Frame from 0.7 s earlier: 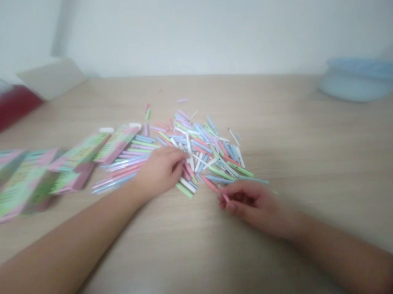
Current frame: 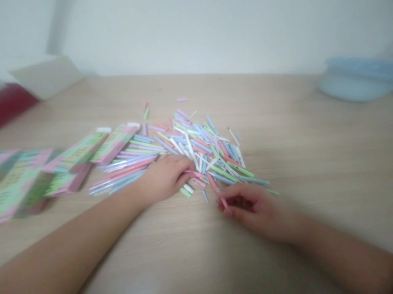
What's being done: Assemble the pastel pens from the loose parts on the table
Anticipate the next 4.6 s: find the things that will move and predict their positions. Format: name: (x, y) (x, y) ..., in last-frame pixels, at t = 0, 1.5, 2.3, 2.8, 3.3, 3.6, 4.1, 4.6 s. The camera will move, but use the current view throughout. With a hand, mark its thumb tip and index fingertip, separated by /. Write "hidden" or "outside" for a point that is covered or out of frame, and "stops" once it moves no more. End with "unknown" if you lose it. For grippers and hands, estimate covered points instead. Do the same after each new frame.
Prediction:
pink pen barrel: (195, 175) (199, 193) (211, 201) (223, 206) (252, 208) (248, 202) (209, 219) (223, 204)
pink pen cap section: (224, 203) (222, 214) (223, 236) hidden hidden hidden hidden hidden
left hand: (193, 175)/(193, 174) (206, 173)/(209, 163) (214, 176)/(208, 180) (224, 189)/(216, 197) (197, 181)/(199, 175) (201, 192)/(203, 185) (203, 186)/(203, 184) (223, 232)/(213, 218)
right hand: (223, 212)/(219, 205) (226, 227)/(218, 217) (227, 249)/(218, 239) (230, 233)/(216, 216) (241, 215)/(234, 208) (237, 206)/(237, 210) (222, 223)/(218, 225) (231, 199)/(227, 201)

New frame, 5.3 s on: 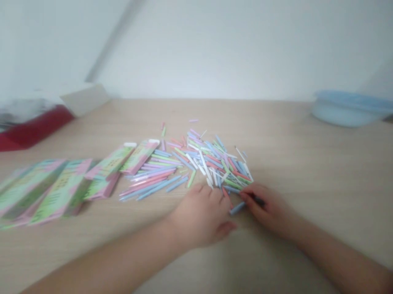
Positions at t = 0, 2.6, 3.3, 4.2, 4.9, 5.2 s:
pink pen barrel: (230, 215) (230, 215) (230, 215) (230, 215) (217, 225) (210, 222)
white pen refill: hidden hidden hidden (196, 124) (248, 203) (249, 210)
right hand: (243, 195)/(240, 197) (189, 135)/(189, 131) (187, 136)/(188, 133) (190, 131)/(193, 132) (235, 207)/(236, 213) (247, 211)/(242, 217)

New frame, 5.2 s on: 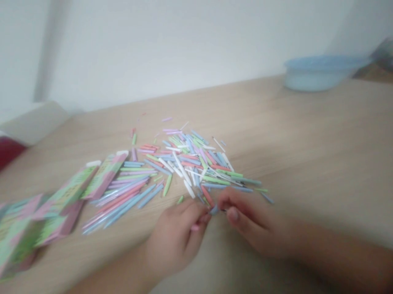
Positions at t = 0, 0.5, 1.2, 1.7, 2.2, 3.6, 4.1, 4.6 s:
pink pen barrel: (196, 227) (196, 227) (196, 228) (196, 229) (197, 230) (199, 235) (199, 209) (199, 208)
white pen refill: (223, 211) (222, 216) (222, 214) (222, 213) (221, 214) hidden (235, 211) (239, 218)
left hand: (203, 219)/(210, 219) (204, 218)/(212, 215) (205, 219)/(213, 214) (203, 218)/(211, 217) (204, 219)/(213, 215) (210, 224)/(216, 220) (189, 211)/(199, 208) (200, 200)/(196, 199)
right hand: (220, 214)/(218, 220) (227, 216)/(232, 224) (225, 215)/(230, 222) stops

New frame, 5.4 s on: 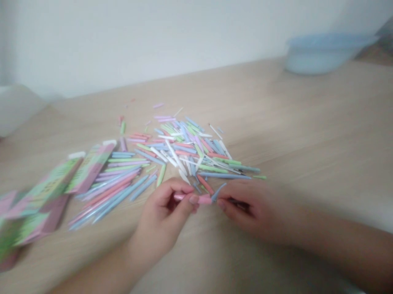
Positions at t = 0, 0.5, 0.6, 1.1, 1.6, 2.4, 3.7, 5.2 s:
pink pen barrel: (195, 199) (197, 202) (197, 202) (186, 193) (204, 200) (205, 202) (206, 211) (199, 200)
white pen refill: (236, 203) hidden hidden hidden (236, 184) (241, 182) (225, 198) (212, 185)
left hand: (196, 194)/(194, 194) (202, 200)/(197, 198) (201, 200)/(198, 198) (179, 181)/(178, 182) (201, 207)/(198, 205) (197, 208)/(206, 205) (205, 216)/(209, 218) (198, 203)/(206, 204)
right hand: (221, 201)/(226, 213) (220, 205)/(227, 215) (219, 206)/(226, 215) (222, 200)/(226, 210) (228, 185)/(227, 189) (255, 175)/(246, 176) (231, 202)/(225, 203) (295, 277)/(279, 215)

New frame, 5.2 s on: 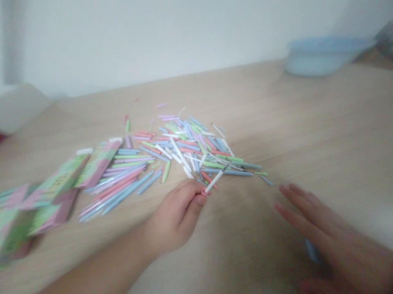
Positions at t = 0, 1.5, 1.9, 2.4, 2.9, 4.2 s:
pink pen barrel: (204, 193) (198, 182) (205, 190) (200, 184) (178, 201) (177, 202)
white pen refill: (217, 178) (210, 166) (227, 177) (291, 250) (224, 228) (228, 192)
left hand: (203, 195)/(211, 196) (198, 186)/(200, 190) (205, 194)/(205, 199) (201, 187)/(198, 193) (196, 176)/(193, 191) (196, 178)/(187, 195)
right hand: (295, 266)/(280, 207) (211, 182)/(200, 159) (241, 174)/(216, 177) (248, 208)/(270, 238) (212, 197)/(217, 214) (221, 166)/(226, 177)

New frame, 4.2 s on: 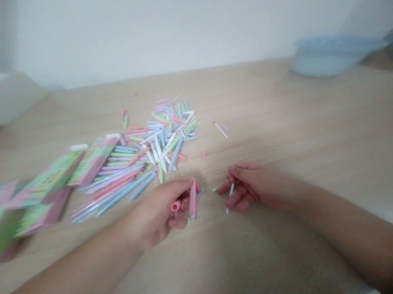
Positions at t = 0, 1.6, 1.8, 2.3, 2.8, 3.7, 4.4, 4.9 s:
pink pen barrel: (176, 207) hidden (215, 226) (214, 205) (216, 206) stops
pink pen cap section: (193, 199) hidden hidden (206, 247) (225, 213) (259, 153) (270, 184) (264, 192)
white pen refill: (230, 197) (226, 233) (231, 245) (220, 187) (235, 194) (245, 202) stops
left hand: (197, 181)/(188, 200) (212, 225)/(209, 229) (216, 228)/(213, 225) (212, 203)/(205, 216) (201, 209)/(205, 208) (213, 214)/(211, 215) (210, 212)/(211, 211) (211, 212)/(214, 207)
right hand: (224, 169)/(228, 181) (246, 279)/(220, 259) (220, 265)/(210, 196) (206, 264)/(210, 251) (208, 257)/(212, 257) (257, 160)/(247, 156) (270, 201)/(271, 195) (262, 199)/(270, 205)

